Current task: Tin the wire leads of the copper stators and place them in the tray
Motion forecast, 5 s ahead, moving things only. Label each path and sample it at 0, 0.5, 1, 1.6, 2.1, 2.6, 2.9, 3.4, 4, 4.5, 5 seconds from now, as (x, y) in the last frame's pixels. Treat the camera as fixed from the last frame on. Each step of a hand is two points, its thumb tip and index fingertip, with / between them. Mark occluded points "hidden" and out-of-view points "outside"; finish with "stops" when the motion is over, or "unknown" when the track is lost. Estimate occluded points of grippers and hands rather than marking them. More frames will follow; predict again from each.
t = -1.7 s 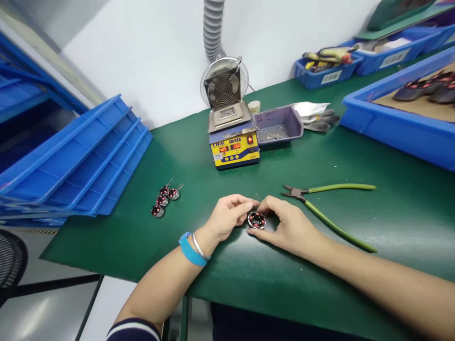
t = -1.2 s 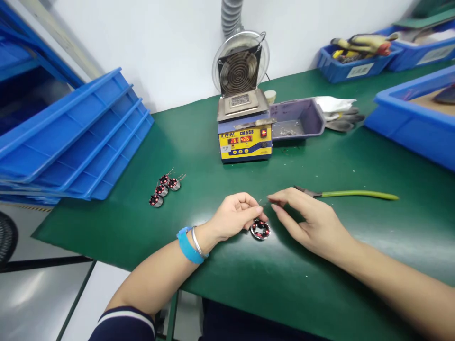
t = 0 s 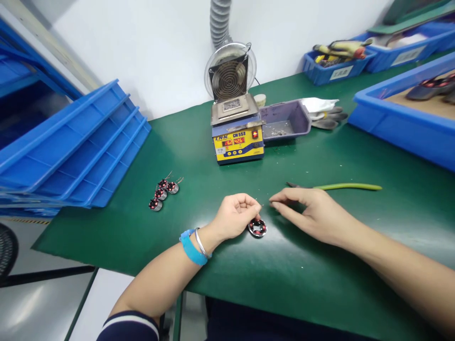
copper-wound stator with wire leads: (257, 227) (257, 228) (257, 228) (257, 230) (258, 239) (256, 237) (260, 232) (269, 205) (259, 84) (254, 94) (286, 77)
left hand: (269, 206)/(257, 209) (266, 209)/(259, 213) (266, 209)/(259, 212) (267, 213)/(260, 216) (269, 226)/(263, 227) (272, 224)/(263, 224) (270, 209)/(258, 212) (240, 186)/(237, 192) (254, 202)/(249, 200) (255, 207)/(250, 203) (255, 206)/(251, 203)
right hand: (275, 199)/(270, 204) (269, 209)/(263, 211) (271, 207)/(266, 211) (271, 209)/(267, 214) (285, 211)/(287, 219) (278, 215)/(278, 223) (268, 229)/(267, 217) (261, 215)/(261, 197) (252, 72)/(253, 84) (245, 83)/(250, 88) (284, 53)/(267, 79)

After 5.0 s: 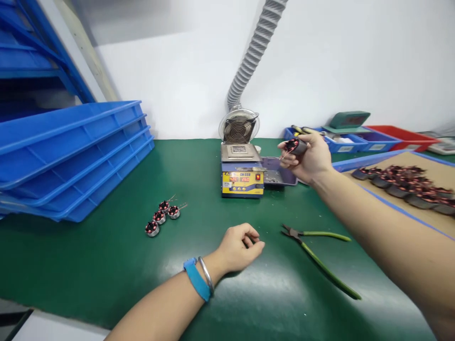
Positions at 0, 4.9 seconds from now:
copper-wound stator with wire leads: (174, 212) (261, 235)
left hand: (262, 244)/(258, 241) (269, 237)/(262, 229)
right hand: (295, 134)/(282, 145) (371, 157)/(373, 152)

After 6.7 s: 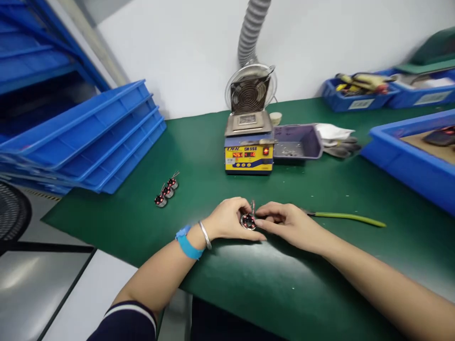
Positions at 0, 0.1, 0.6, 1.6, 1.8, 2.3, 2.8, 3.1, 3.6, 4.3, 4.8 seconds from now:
copper-wound stator with wire leads: (248, 221) (245, 220) (247, 222) (244, 227) (244, 227) (243, 228) (243, 231) stops
left hand: (263, 236)/(248, 216) (261, 233)/(250, 215) (258, 229)/(248, 208) (247, 212)/(247, 210) (249, 212)/(248, 210) (250, 216)/(249, 211) (251, 219)/(250, 214) (251, 219)/(250, 213) (246, 218)/(249, 211) (251, 215)/(251, 214) (253, 214)/(251, 215)
right hand: (253, 219)/(253, 221) (249, 220)/(249, 223) (262, 199)/(266, 203) (255, 216)/(247, 200) (254, 216)/(247, 202) (255, 218)/(248, 208) (256, 218)/(244, 209) (259, 218)/(249, 206) (260, 214)/(258, 219) (257, 210)/(257, 214) (252, 220)/(259, 220)

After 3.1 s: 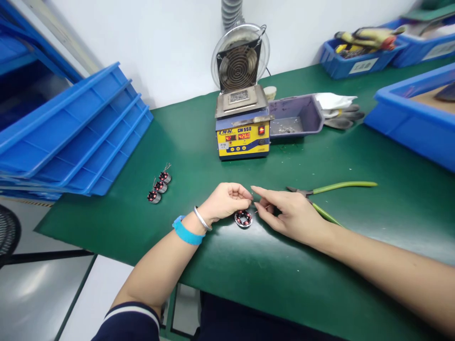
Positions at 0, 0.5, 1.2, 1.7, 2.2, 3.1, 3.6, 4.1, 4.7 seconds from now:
copper-wound stator with wire leads: (244, 218) (243, 218) (242, 219) (241, 220) (242, 224) stops
left hand: (251, 204)/(250, 198) (246, 204)/(248, 197) (250, 200)/(251, 200) (253, 200)/(250, 200) (256, 206)/(253, 206) (257, 209)/(254, 211) stops
right hand: (259, 203)/(247, 192) (260, 199)/(259, 204) (256, 195)/(257, 199) (252, 206)/(260, 205) (253, 206)/(258, 209) (259, 209)/(261, 215) (261, 212)/(254, 210) (265, 211)/(265, 216) (265, 204)/(266, 211)

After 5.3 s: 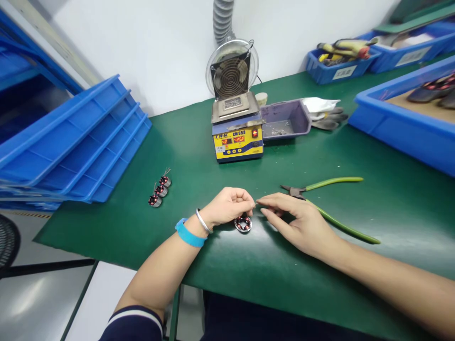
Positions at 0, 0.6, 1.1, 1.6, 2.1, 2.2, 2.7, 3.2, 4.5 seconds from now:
copper-wound stator with wire leads: (242, 223) (244, 225) (244, 227) (244, 227) (243, 228) (244, 228) (243, 229) (246, 227) (254, 229)
left hand: (258, 205)/(252, 207) (265, 209)/(254, 211) (259, 212)/(254, 213) (263, 215)/(255, 214) (264, 214)/(255, 215) (264, 214)/(255, 215) (263, 216)/(255, 215) (260, 212)/(255, 211) (254, 219)/(243, 218)
right hand: (264, 208)/(255, 206) (264, 209)/(258, 211) (265, 213)/(261, 213) (259, 212)/(262, 218) (258, 206)/(264, 220) (259, 211)/(263, 217) (260, 210)/(263, 222) (272, 200)/(274, 207) (251, 234)/(254, 228)

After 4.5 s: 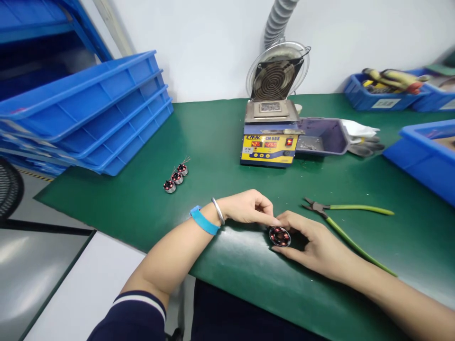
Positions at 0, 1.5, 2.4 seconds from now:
copper-wound stator with wire leads: (279, 237) (300, 68) (287, 71)
left hand: (288, 227)/(267, 223) (280, 195)/(268, 196) (279, 195)/(269, 196)
right hand: (273, 241)/(276, 236) (287, 63)/(299, 84) (276, 78)/(287, 88)

